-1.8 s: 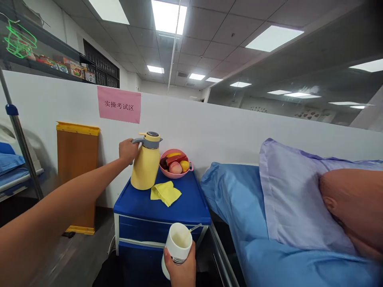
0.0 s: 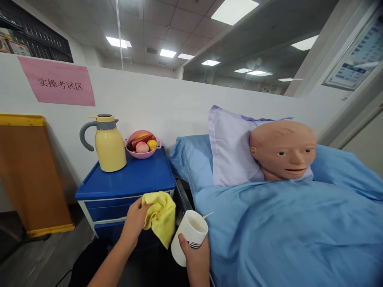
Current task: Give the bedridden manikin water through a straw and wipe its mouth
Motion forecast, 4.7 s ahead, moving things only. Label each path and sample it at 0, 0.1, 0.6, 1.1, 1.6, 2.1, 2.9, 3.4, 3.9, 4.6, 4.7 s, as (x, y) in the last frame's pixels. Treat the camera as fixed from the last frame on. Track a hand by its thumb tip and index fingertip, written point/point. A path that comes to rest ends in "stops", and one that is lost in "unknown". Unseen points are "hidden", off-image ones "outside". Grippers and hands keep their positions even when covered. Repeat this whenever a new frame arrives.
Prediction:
white cup with straw: (190, 235) (192, 238) (187, 241) (185, 258) (178, 271) (173, 283) (285, 267) (350, 215) (317, 205) stops
yellow towel: (160, 215) (155, 222) (130, 229) (146, 167) (155, 202) (156, 227) (184, 227) (233, 219) (274, 208) (267, 218) (266, 220)
left hand: (154, 199)/(155, 199) (153, 197)/(153, 204) (165, 183)/(147, 188) (113, 140)/(126, 139) (136, 169)/(145, 167) (146, 218)/(149, 202) (177, 222)/(180, 211) (224, 210)/(226, 204) (251, 193)/(266, 191) (258, 207)/(259, 204) (259, 210)/(256, 206)
right hand: (182, 231)/(196, 220) (184, 233)/(198, 221) (179, 239)/(193, 219) (180, 268)/(183, 223) (199, 271)/(170, 239) outside/(164, 238) outside/(259, 219) (339, 208)/(327, 193) (310, 200)/(302, 191) (313, 203)/(300, 192) (313, 203)/(300, 192)

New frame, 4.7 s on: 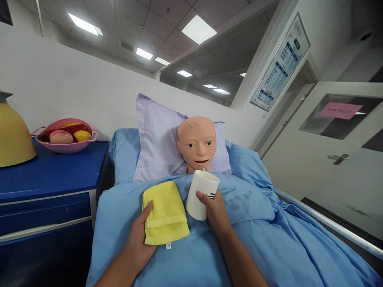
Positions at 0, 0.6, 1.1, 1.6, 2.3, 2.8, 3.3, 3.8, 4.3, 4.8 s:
white cup with straw: (202, 195) (201, 195) (202, 195) (202, 195) (202, 195) (202, 194) (209, 195) (221, 193) stops
yellow towel: (165, 213) (163, 216) (163, 217) (163, 217) (164, 217) (164, 216) (166, 168) (212, 156) (205, 170) (211, 165)
left hand: (156, 203)/(163, 200) (156, 208)/(161, 205) (156, 209)/(161, 205) (157, 209)/(160, 206) (157, 209)/(160, 205) (157, 210)/(161, 205) (169, 174)/(162, 161) (215, 171)/(226, 167) (203, 176)/(210, 172) (214, 176)/(220, 172)
right hand: (197, 191)/(197, 182) (197, 190)/(197, 179) (197, 190)/(197, 181) (197, 190)/(196, 183) (197, 190)/(196, 181) (197, 190)/(196, 183) (203, 191)/(209, 179) (220, 186)/(224, 179) stops

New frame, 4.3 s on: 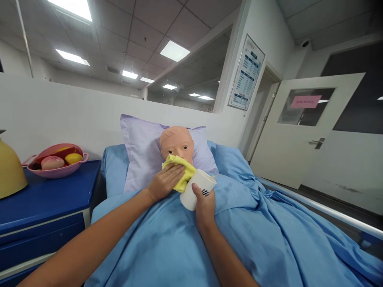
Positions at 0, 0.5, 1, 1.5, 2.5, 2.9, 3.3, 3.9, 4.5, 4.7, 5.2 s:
white cup with straw: (197, 190) (198, 190) (197, 190) (196, 189) (196, 189) (190, 192) (184, 195) stops
yellow towel: (181, 171) (186, 166) (190, 159) (180, 169) (176, 173) (155, 181) (154, 204) (154, 210) stops
left hand: (179, 177)/(186, 172) (189, 175)/(194, 171) (194, 165)/(195, 149) (178, 180)/(185, 175) (173, 183)/(180, 181) (152, 175)/(152, 170) (150, 196)/(157, 195) (147, 203)/(153, 198) stops
right hand: (193, 183)/(199, 177) (193, 182)/(200, 177) (192, 183)/(198, 179) (191, 183)/(198, 177) (190, 183)/(198, 177) (182, 188)/(190, 178) (177, 192)/(182, 183) (174, 193)/(178, 184) (177, 189)/(178, 183) stops

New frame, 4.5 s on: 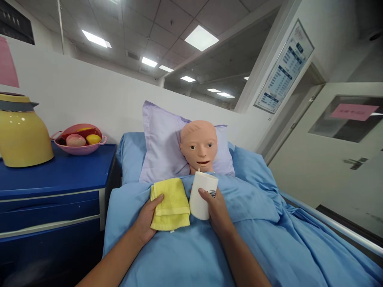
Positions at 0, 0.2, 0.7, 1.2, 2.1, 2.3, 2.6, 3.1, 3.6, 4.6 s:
white cup with straw: (203, 195) (203, 196) (203, 195) (203, 195) (203, 195) (203, 195) (206, 196) (223, 194) stops
yellow towel: (171, 204) (170, 204) (170, 204) (170, 204) (170, 204) (170, 204) (171, 183) (214, 155) (205, 161) (206, 163)
left hand: (165, 195)/(169, 192) (165, 196)/(170, 192) (165, 195)/(169, 192) (165, 196)/(169, 192) (165, 196)/(169, 192) (165, 195)/(169, 193) (165, 176)/(168, 173) (222, 166)/(230, 161) (212, 176)/(218, 173) (214, 178)/(220, 175)
right hand: (199, 188)/(198, 180) (199, 188)/(198, 182) (200, 188)/(199, 181) (199, 188)/(199, 181) (199, 187)/(198, 181) (199, 187)/(198, 181) (200, 190)/(205, 179) (221, 184)/(227, 181) stops

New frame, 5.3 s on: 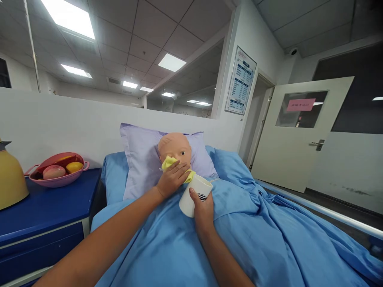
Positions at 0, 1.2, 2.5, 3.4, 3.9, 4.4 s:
white cup with straw: (196, 196) (195, 195) (195, 196) (193, 196) (112, 199) (39, 202)
yellow towel: (175, 167) (176, 180) (183, 171) (173, 178) (28, 204) outside
left hand: (186, 176)/(192, 173) (178, 187)/(182, 186) (187, 178)/(193, 174) (178, 186)/(183, 183) (55, 190)/(62, 189) (14, 207)/(18, 204)

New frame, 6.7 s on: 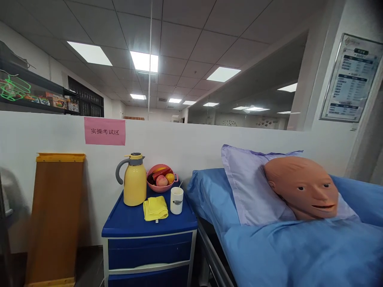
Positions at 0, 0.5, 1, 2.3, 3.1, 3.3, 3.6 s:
yellow thermos jug: (135, 182) (135, 182) (135, 182) (135, 182) (133, 184) (127, 188) (107, 188)
white cup with straw: (177, 200) (177, 200) (177, 200) (177, 200) (171, 207) (170, 221) (163, 238)
right hand: (255, 176)/(261, 177) (260, 202)/(249, 212) (220, 235)/(213, 231) (174, 226)/(178, 221) (164, 206)/(174, 200) (162, 219)/(174, 214) (154, 234)/(167, 225)

